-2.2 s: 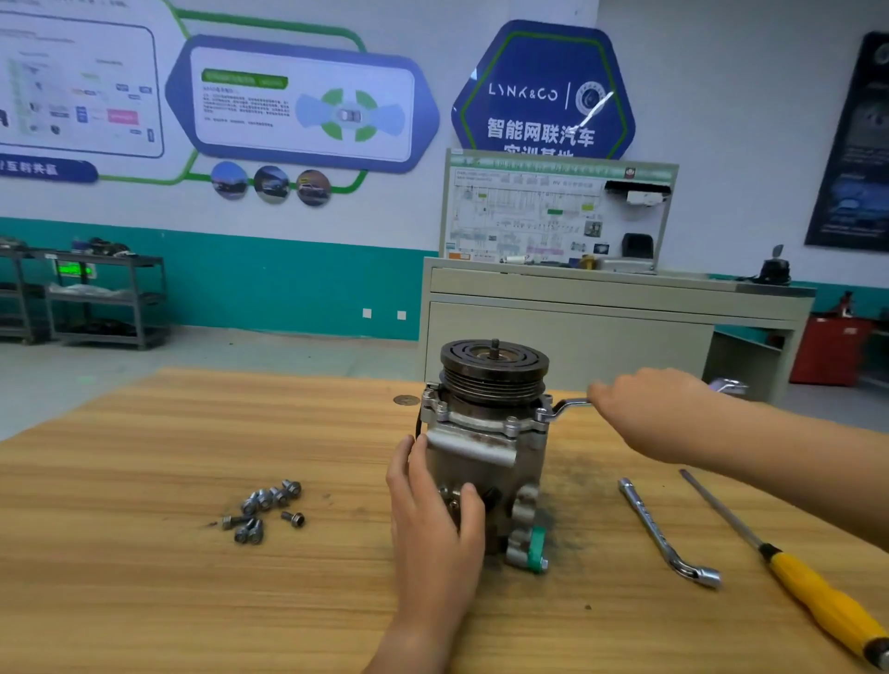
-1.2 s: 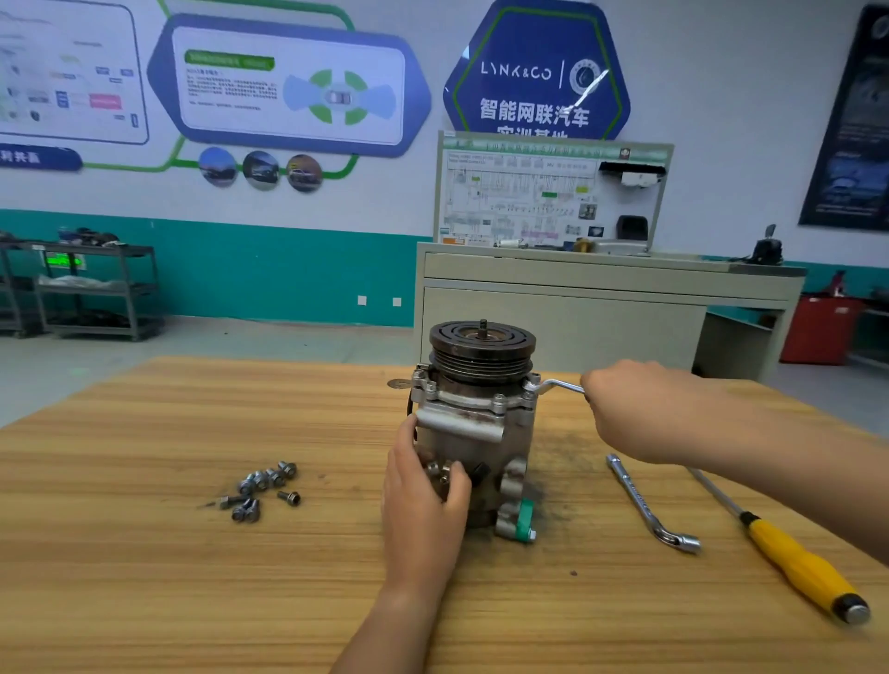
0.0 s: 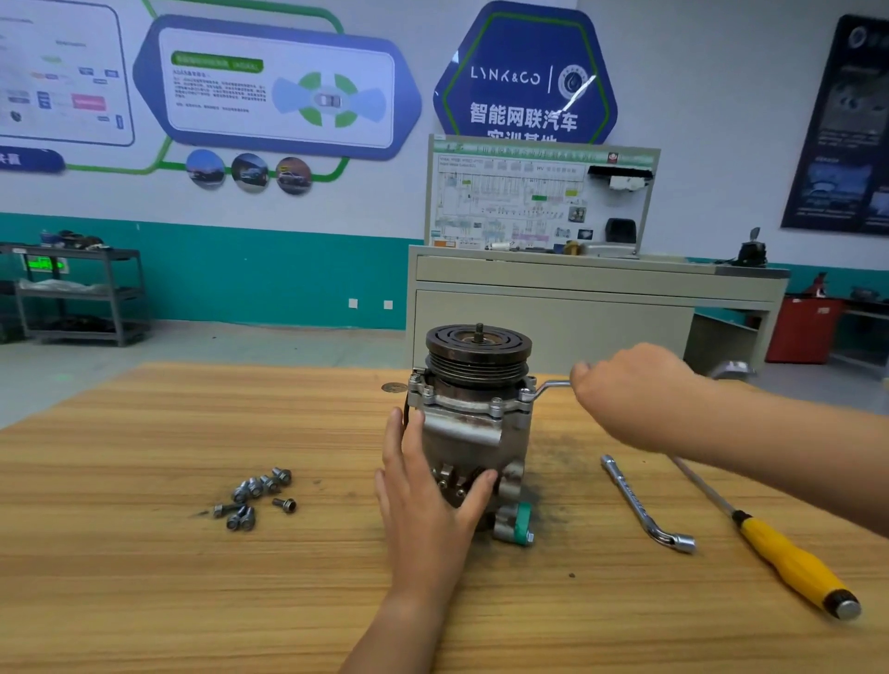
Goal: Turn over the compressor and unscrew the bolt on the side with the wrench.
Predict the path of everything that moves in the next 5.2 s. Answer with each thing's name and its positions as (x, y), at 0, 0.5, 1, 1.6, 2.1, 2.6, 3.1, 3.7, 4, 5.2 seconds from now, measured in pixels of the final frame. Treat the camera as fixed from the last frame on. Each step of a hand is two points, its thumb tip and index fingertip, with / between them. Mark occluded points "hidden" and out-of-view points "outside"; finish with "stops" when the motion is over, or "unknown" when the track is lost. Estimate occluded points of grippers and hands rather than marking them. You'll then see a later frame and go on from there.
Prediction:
silver offset ring wrench: (561, 384) (557, 316) (568, 396) (554, 390) (549, 388) (544, 386) (562, 382) (582, 403) (537, 403) (578, 334)
left hand: (493, 469)/(420, 406) (502, 475)/(442, 408) (482, 475)/(429, 409) (486, 474)/(427, 409) (481, 473)/(427, 410) (482, 474)/(427, 412) (476, 473)/(423, 411) (482, 471)/(437, 410) (481, 473)/(436, 408) (479, 472)/(444, 410)
right hand: (604, 386)/(588, 380) (573, 314)/(569, 310) (608, 401)/(594, 411) (617, 398)/(558, 352) (620, 381)/(536, 348) (592, 387)/(556, 374) (594, 375)/(572, 366) (581, 414)/(573, 405) (565, 413)/(559, 419) (579, 358)/(572, 341)

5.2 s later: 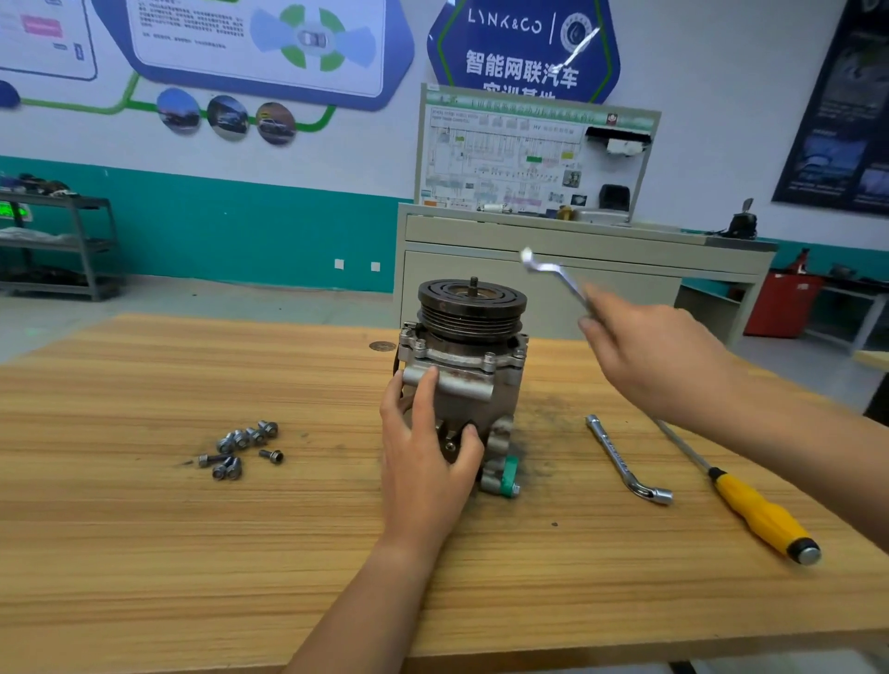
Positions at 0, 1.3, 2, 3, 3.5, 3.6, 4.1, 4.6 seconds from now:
silver offset ring wrench: (575, 289) (530, 336) (527, 356) (568, 278) (522, 355) (513, 359) (520, 338) (576, 357)
right hand: (575, 313)/(569, 297) (554, 328)/(531, 306) (575, 372)/(549, 346) (566, 301)/(575, 307) (566, 363)/(545, 372) (555, 377)/(540, 379) (550, 332)/(535, 327) (599, 370)/(588, 373)

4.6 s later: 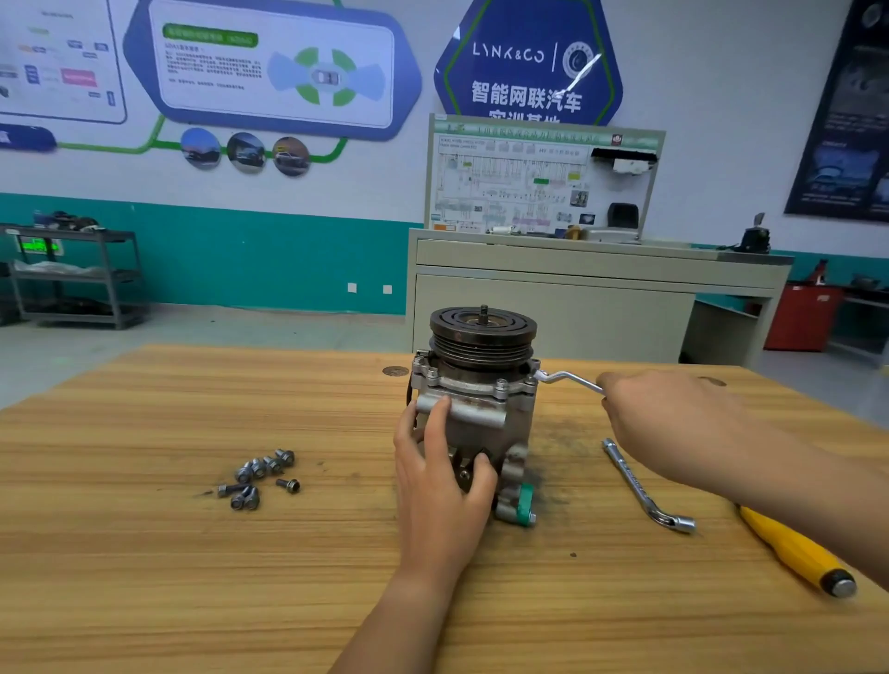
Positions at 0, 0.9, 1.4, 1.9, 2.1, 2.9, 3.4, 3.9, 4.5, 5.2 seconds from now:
silver offset ring wrench: (588, 384) (538, 346) (594, 382) (553, 374) (559, 374) (608, 356) (557, 376) (574, 366) (563, 346) (559, 376)
right hand: (612, 396)/(601, 399) (559, 346)/(546, 348) (604, 390)/(587, 380) (591, 384)/(564, 363) (600, 377)/(562, 343) (601, 367)/(589, 363) (588, 387)/(572, 370) (534, 372)/(533, 371) (528, 352)/(531, 368) (559, 367)/(552, 371)

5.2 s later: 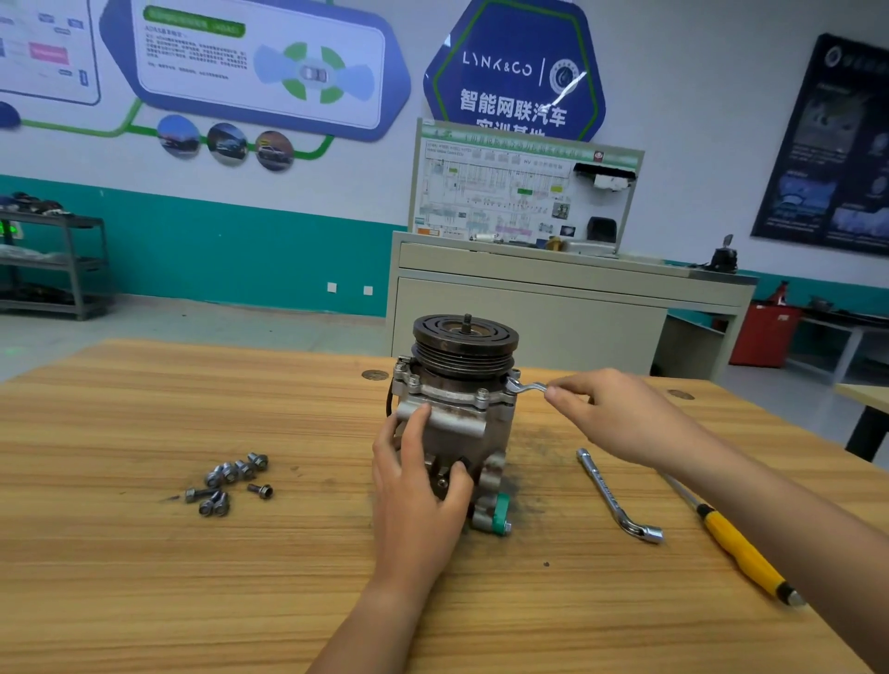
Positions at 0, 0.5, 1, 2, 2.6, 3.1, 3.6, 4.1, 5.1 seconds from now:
silver offset ring wrench: (539, 386) (524, 384) (538, 380) (531, 386) (528, 377) (585, 310) (524, 385) (520, 371) (522, 383)
right hand: (539, 378)/(532, 381) (552, 401)/(544, 385) (573, 379)/(560, 378) (570, 405)/(566, 419) (564, 372)/(549, 371) (565, 313)/(560, 323) (565, 397)/(544, 401) (554, 362)/(532, 352) (560, 389)/(564, 407)

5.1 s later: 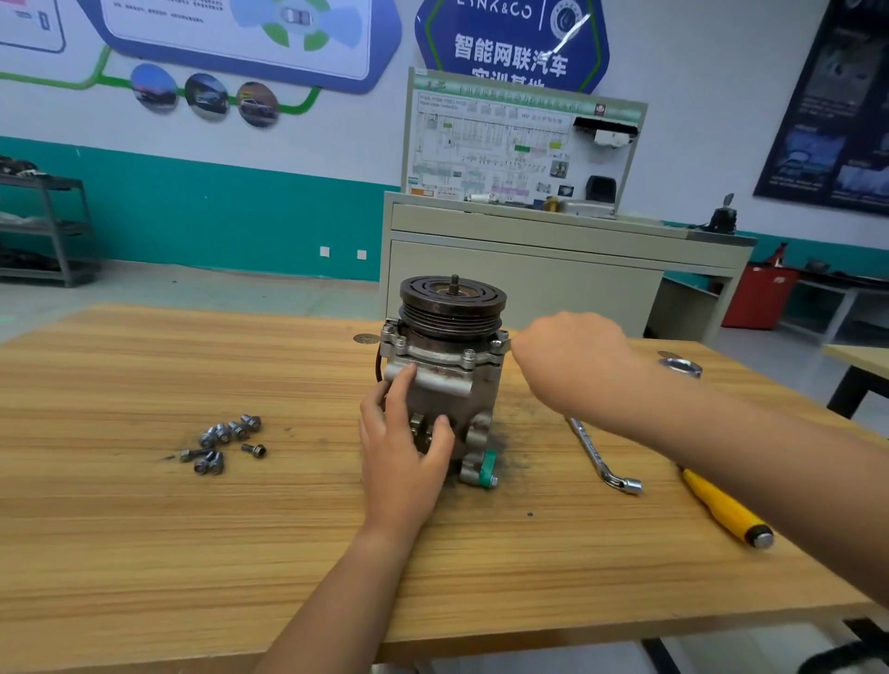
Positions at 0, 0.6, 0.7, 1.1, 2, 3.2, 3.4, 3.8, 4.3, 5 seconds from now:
silver offset ring wrench: (508, 343) (504, 334) (515, 319) (545, 348) (505, 334) (498, 456) (536, 363) (521, 344) (508, 333) (522, 342)
left hand: (441, 417)/(416, 362) (442, 418)/(418, 366) (442, 418)/(419, 367) (440, 417)/(416, 364) (441, 419)/(419, 366) (435, 415)/(418, 366) (431, 415)/(416, 364) (431, 416)/(412, 364) (424, 418)/(412, 364) (419, 429)/(411, 365)
right hand: (546, 349)/(549, 366) (526, 321)/(506, 318) (526, 312)/(519, 309) (562, 361)/(551, 369) (523, 321)/(507, 315) (508, 457)/(521, 464) (531, 368)/(548, 387) (531, 343)/(552, 360) (536, 318)/(518, 315) (558, 356)/(540, 361)

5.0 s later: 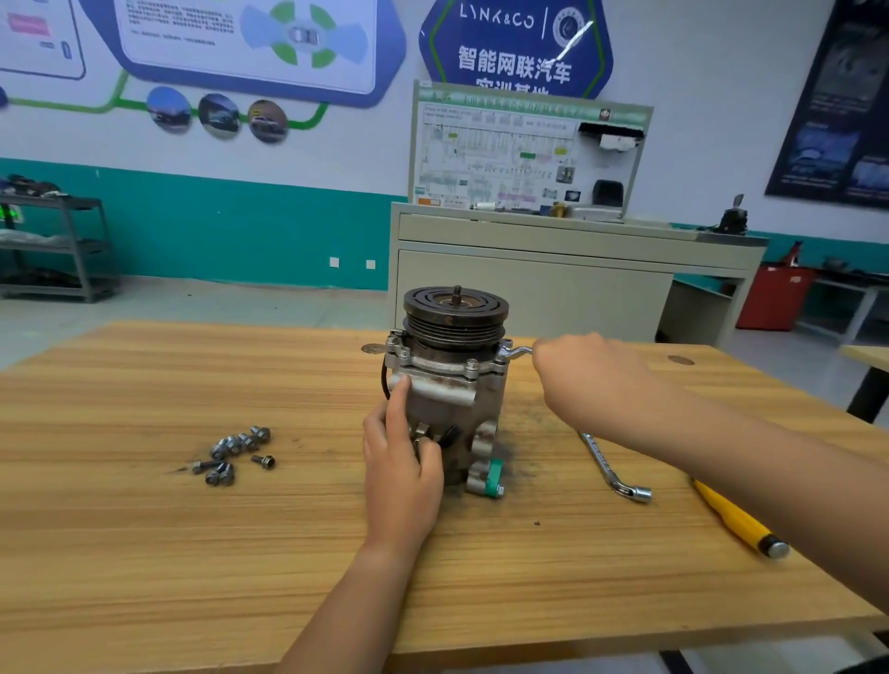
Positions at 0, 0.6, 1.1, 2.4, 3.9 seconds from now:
right hand: (561, 363)/(543, 368) (547, 358)/(546, 375) (537, 327)/(518, 323) (557, 338)/(548, 340) (555, 350)/(534, 348)

